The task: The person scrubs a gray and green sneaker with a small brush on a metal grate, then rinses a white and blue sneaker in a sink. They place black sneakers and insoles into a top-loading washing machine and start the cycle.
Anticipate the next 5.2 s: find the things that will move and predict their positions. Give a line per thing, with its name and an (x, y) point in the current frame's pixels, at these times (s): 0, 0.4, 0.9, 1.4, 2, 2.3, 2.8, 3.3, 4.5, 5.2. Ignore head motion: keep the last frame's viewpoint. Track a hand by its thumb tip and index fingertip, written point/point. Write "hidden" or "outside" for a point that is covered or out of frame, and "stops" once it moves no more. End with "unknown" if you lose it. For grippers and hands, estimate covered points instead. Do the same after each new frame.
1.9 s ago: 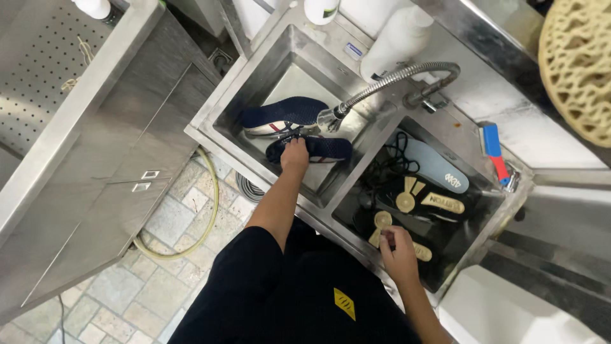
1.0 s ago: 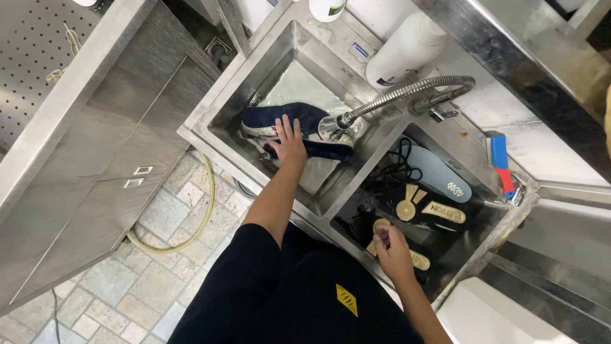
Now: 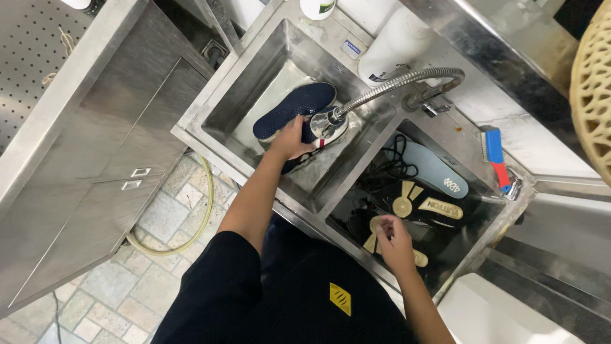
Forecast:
white sneaker with blue and red stripes: (310, 146) (302, 123) (279, 119) (271, 115) (278, 118) (287, 122) (252, 129) (218, 134) (212, 137) (256, 141)
left hand: (314, 148)/(303, 120) (300, 133)/(287, 115) (275, 128)/(265, 115) (271, 131)/(255, 116) (276, 130)/(263, 116) (285, 132)/(272, 117) (251, 143)/(238, 126) (216, 150)/(194, 132) (202, 152)/(189, 126) (245, 149)/(245, 129)
right hand: (378, 226)/(380, 218) (368, 216)/(369, 208) (366, 212)/(367, 204) (365, 212)/(367, 204) (366, 212)/(367, 204) (368, 214)/(370, 205) (321, 176)/(321, 160) (304, 155)/(285, 157) (304, 173)/(292, 148) (303, 197)/(326, 153)

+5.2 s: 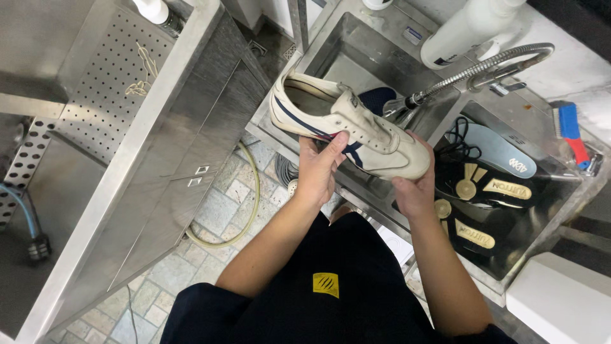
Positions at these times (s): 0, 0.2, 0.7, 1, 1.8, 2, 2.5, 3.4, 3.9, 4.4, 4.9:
white sneaker with blue and red stripes: (346, 129) (354, 135) (355, 123) (360, 119) (385, 119) (384, 119) (366, 148) (375, 123) (377, 130) stops
white sneaker with blue and red stripes: (376, 100) (376, 100) (376, 100) (376, 100) (376, 100) (376, 100) (376, 100) (346, 104) (329, 96) stops
left hand: (341, 136)/(333, 119) (343, 131)/(343, 119) (343, 142)/(364, 126) (348, 141)/(372, 116) (369, 125)/(372, 118) (367, 126)/(369, 121) (335, 132)/(339, 127) (333, 137)/(333, 109) (326, 135)/(318, 103) stops
right hand: (393, 178)/(410, 137) (372, 189)/(414, 149) (362, 202)/(387, 192) (376, 213)/(423, 167) (384, 194)/(409, 156) (387, 196)/(410, 156) (387, 187)/(393, 162) (351, 158)/(377, 132) (351, 162)/(378, 139) (353, 160)/(379, 141) (347, 161)/(372, 140)

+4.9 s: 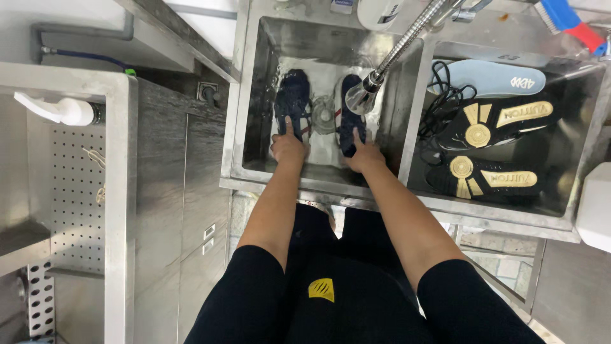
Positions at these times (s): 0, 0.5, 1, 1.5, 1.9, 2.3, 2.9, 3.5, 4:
white sneaker with blue and red stripes: (355, 115) (346, 114) (339, 118) stops
left hand: (311, 143)/(285, 115) (315, 151)/(302, 133) (419, 259)/(417, 250) outside outside outside outside outside outside
right hand: (341, 161)/(357, 127) (359, 159)/(366, 157) (464, 280)/(472, 282) outside outside outside outside outside outside

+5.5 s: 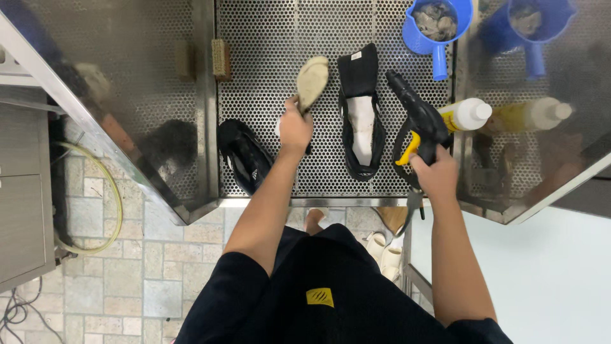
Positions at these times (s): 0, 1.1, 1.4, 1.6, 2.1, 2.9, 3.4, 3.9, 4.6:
black sneaker with white stripes: (361, 119) (361, 119) (361, 119) (361, 119) (364, 119) (371, 110) (348, 126) (348, 134) (338, 140)
pair of black and beige insoles: (310, 86) (298, 83) (299, 86) stops
black and yellow spray gun: (424, 124) (364, 164) (394, 138) (431, 117) (428, 107) stops
left hand: (310, 115)/(296, 104) (304, 111)/(307, 101) (305, 112)/(305, 104) (303, 116)/(288, 103) (357, 88)/(337, 71) (346, 125)/(346, 101) (334, 134)/(338, 120) (270, 161)/(247, 151) (261, 189)/(229, 170)
right hand: (415, 156)/(426, 149) (364, 181)/(362, 182) (392, 158)/(386, 154) (424, 134)/(419, 131) (399, 135)/(423, 116) (354, 137)/(369, 104) (362, 152)/(354, 133) (360, 148)/(359, 131) (354, 169)/(363, 156)

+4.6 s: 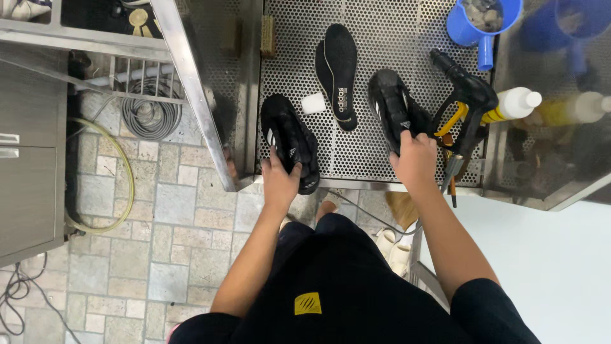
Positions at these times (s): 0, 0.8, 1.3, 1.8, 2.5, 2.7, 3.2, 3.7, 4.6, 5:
black sneaker with white stripes: (289, 141) (358, 155) (363, 166) (371, 150) (305, 238) (241, 253) (31, 332) outside outside outside
black sneaker with white stripes: (399, 113) (397, 122) (403, 128) (411, 125) (278, 229) (187, 269) outside outside outside outside
pair of black and beige insoles: (338, 75) (338, 75) (346, 51) (328, 36) outside outside outside outside outside outside
left hand: (299, 166)/(268, 145) (350, 161)/(329, 143) (356, 64)/(328, 58) (324, 51)/(319, 12) outside/(157, 320) outside outside outside outside outside
right hand: (393, 153)/(403, 140) (378, 181)/(393, 158) (379, 178)/(389, 166) (395, 162)/(397, 147) (347, 223)/(341, 211) (271, 226)/(263, 211) (44, 295)/(38, 285) outside outside outside

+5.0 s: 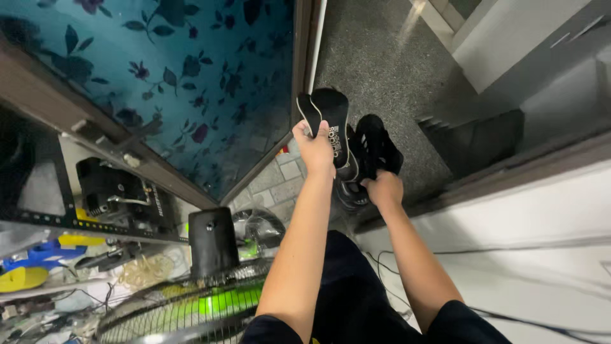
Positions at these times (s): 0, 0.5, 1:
black sneaker with white stripes: (351, 177) (369, 83) (381, 18)
black sneaker with white stripes: (377, 151) (392, 63) (406, 0)
pair of black and beige insoles: (327, 124) (340, 63) outside
left hand: (324, 123)/(313, 121) (339, 63)/(330, 58) outside
right hand: (363, 181)/(374, 178) (386, 89)/(392, 89) (397, 23)/(403, 23)

